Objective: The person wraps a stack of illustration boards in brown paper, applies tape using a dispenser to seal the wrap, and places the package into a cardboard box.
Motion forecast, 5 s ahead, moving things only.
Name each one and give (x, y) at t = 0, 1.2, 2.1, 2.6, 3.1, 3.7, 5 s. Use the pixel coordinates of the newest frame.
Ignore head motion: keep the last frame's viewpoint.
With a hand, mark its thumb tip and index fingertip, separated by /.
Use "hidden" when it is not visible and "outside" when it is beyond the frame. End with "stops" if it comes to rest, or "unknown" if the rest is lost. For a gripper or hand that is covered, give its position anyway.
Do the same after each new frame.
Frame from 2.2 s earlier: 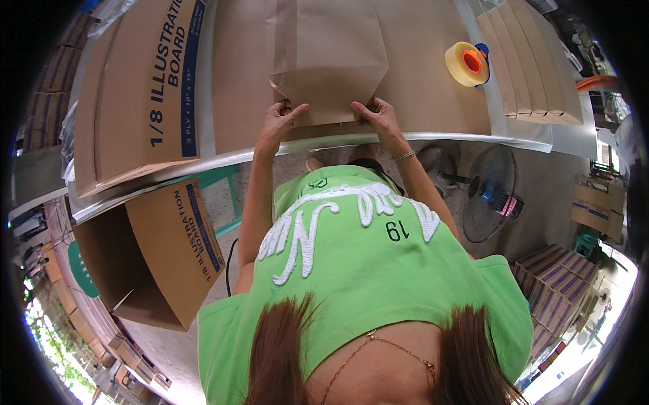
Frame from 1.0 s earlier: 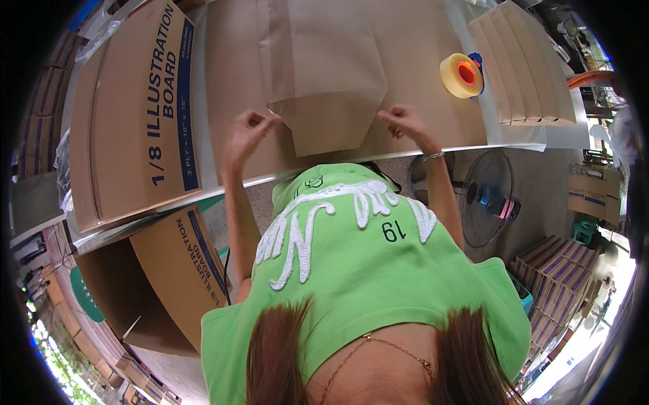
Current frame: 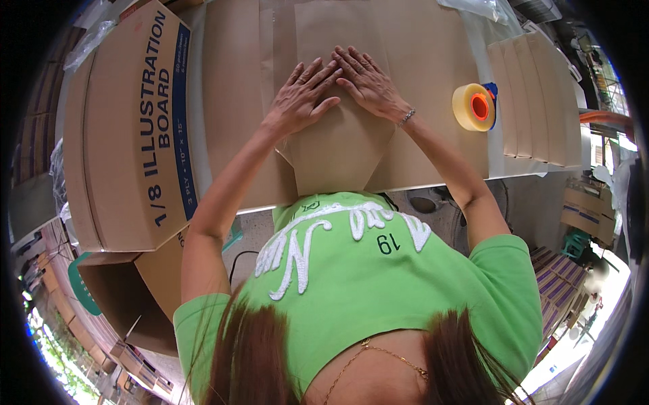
brown paper-wrapped stack of boards: (331, 76) (326, 77) (321, 79) (328, 85) (332, 91) (331, 75) (328, 76)
left hand: (339, 100)/(339, 67) (328, 136)/(342, 101) (293, 140)/(258, 97) (308, 178)/(308, 143) (318, 157)/(322, 154) (316, 145)/(316, 139) (292, 156)/(300, 123)
right hand: (339, 82)/(337, 53) (344, 129)/(337, 85) unknown

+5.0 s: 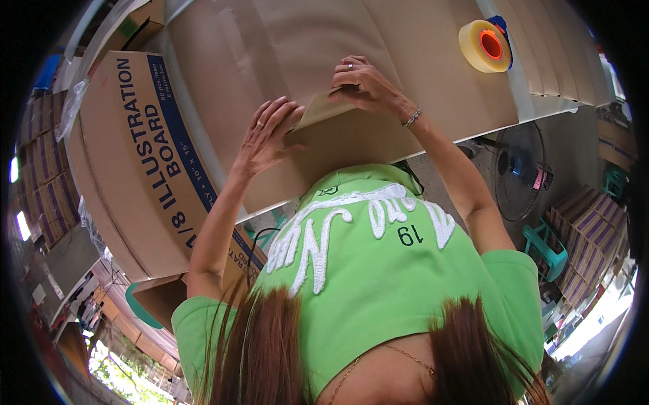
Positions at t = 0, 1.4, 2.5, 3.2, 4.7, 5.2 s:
left hand: (303, 144)/(299, 110) (324, 95)/(313, 92) (324, 92)/(315, 89) (323, 91)/(313, 89) (312, 87)/(236, 81) (302, 91)/(231, 88)
right hand: (334, 99)/(340, 90) (382, 93)/(385, 55) (390, 91)/(381, 69) (378, 97)/(376, 82) (477, 34)/(487, 29) (482, 40)/(486, 30)

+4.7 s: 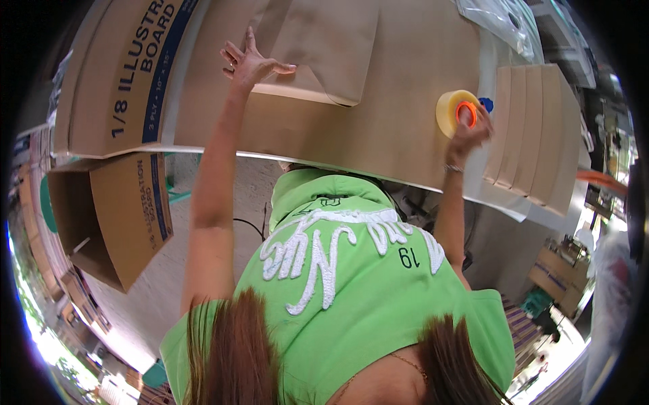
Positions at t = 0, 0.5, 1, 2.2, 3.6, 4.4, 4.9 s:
brown paper-wrapped stack of boards: (316, 46) (321, 42) (316, 47) (281, 16) (307, 26) (310, 38) (318, 40)
blue and orange tape dispenser with tape roll: (460, 113) (465, 118) (423, 58) (239, 57) (235, 56) (299, 64) (330, 64)
left hand: (296, 67)/(247, 28) (287, 67)/(239, 31) (297, 69)/(244, 34) (259, 46)/(276, 55) (252, 63)/(254, 65) (282, 82)/(259, 87) (277, 77)/(253, 84)
right hand: (463, 106)/(475, 107) (467, 118)/(476, 115) (443, 64)/(453, 38) (329, 81)/(291, 63) (281, 65)/(267, 58) (258, 70)/(260, 57) (287, 64)/(287, 58)

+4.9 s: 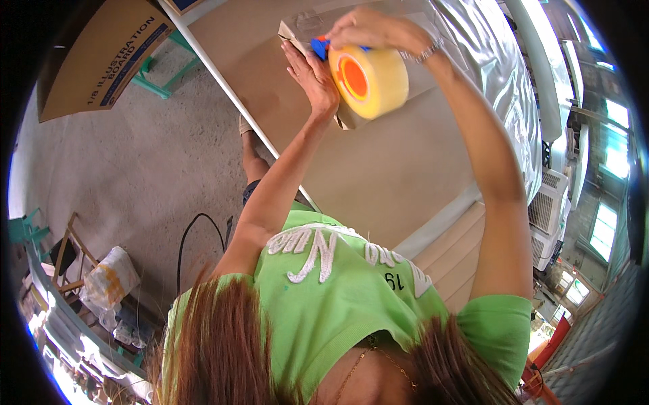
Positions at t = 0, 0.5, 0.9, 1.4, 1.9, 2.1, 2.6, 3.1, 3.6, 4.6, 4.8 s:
blue and orange tape dispenser with tape roll: (363, 76) (391, 130) (400, 164) (400, 164) (401, 169) (401, 174) (402, 167) (417, 189) (388, 81) (404, 105) (353, 30)
left hand: (311, 52)/(286, 42) (324, 62)/(295, 51) (322, 61)/(291, 53) unknown
right hand: (331, 47)/(333, 46) (363, 97)/(363, 85) (392, 159)/(387, 134) (394, 174)/(393, 146) (398, 180)/(397, 151) (398, 181)/(397, 153) (387, 148)/(380, 128) (422, 166)/(422, 144) (386, 91)/(400, 64) (402, 112)/(418, 89) (362, 48)/(379, 22)

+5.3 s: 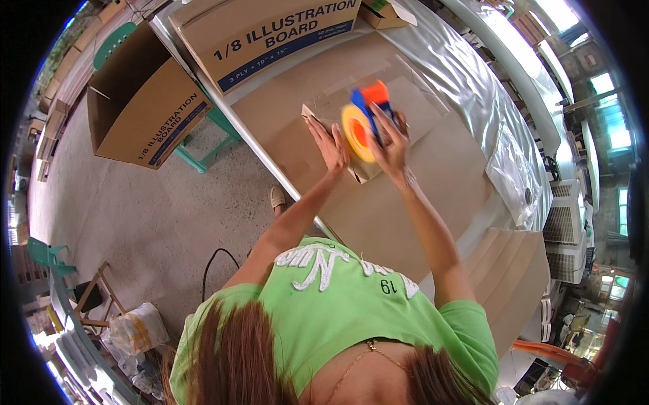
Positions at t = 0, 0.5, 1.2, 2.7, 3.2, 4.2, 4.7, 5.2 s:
brown paper-wrapped stack of boards: (375, 116) (378, 117) (381, 116) (388, 130) (370, 119) (388, 93) (386, 61) (382, 69)
blue and orange tape dispenser with tape roll: (367, 124) (430, 203) (431, 218) (426, 216) stops
left hand: (332, 124)/(308, 116) (362, 137)/(346, 110) (335, 104)/(322, 96) (332, 106)/(333, 104) (311, 90)/(312, 97) (328, 58)/(347, 47) (328, 19)/(354, 4) (323, 47)/outside
right hand: (367, 128)/(373, 105) (442, 209)/(453, 203) (443, 190)/(444, 185) (395, 146)/(394, 144) (400, 164)/(401, 165) (415, 158)/(433, 153) (481, 151)/(496, 121) (450, 146)/(481, 142)

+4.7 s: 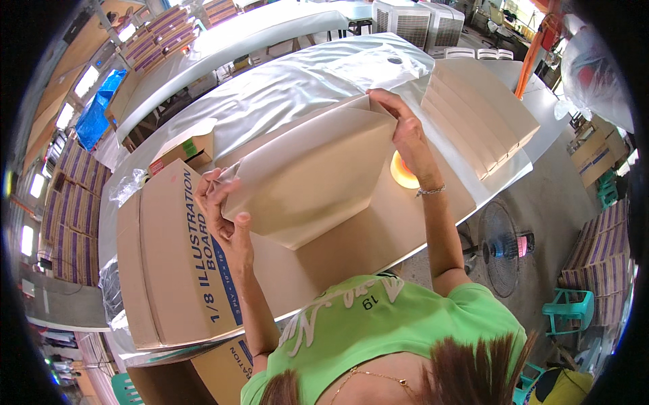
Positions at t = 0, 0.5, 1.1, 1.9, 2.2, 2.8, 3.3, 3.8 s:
brown paper-wrapped stack of boards: (312, 172) (304, 175) (319, 193) (512, 100) (500, 89) (490, 101) (489, 100) (482, 102)
left hand: (251, 209)/(227, 178) (276, 223)/(206, 187) (296, 249)/(282, 234) (502, 93)/(474, 91) (504, 81)/(465, 68) (493, 88)/(457, 84) (492, 86)/(456, 83) unknown
right hand: (409, 123)/(375, 94) (382, 140)/(375, 107) (386, 201)/(379, 171) (537, 73)/(524, 83) (515, 66)/(509, 77) (503, 71)/(500, 78) (499, 69)/(496, 73) (500, 71)/(496, 73)

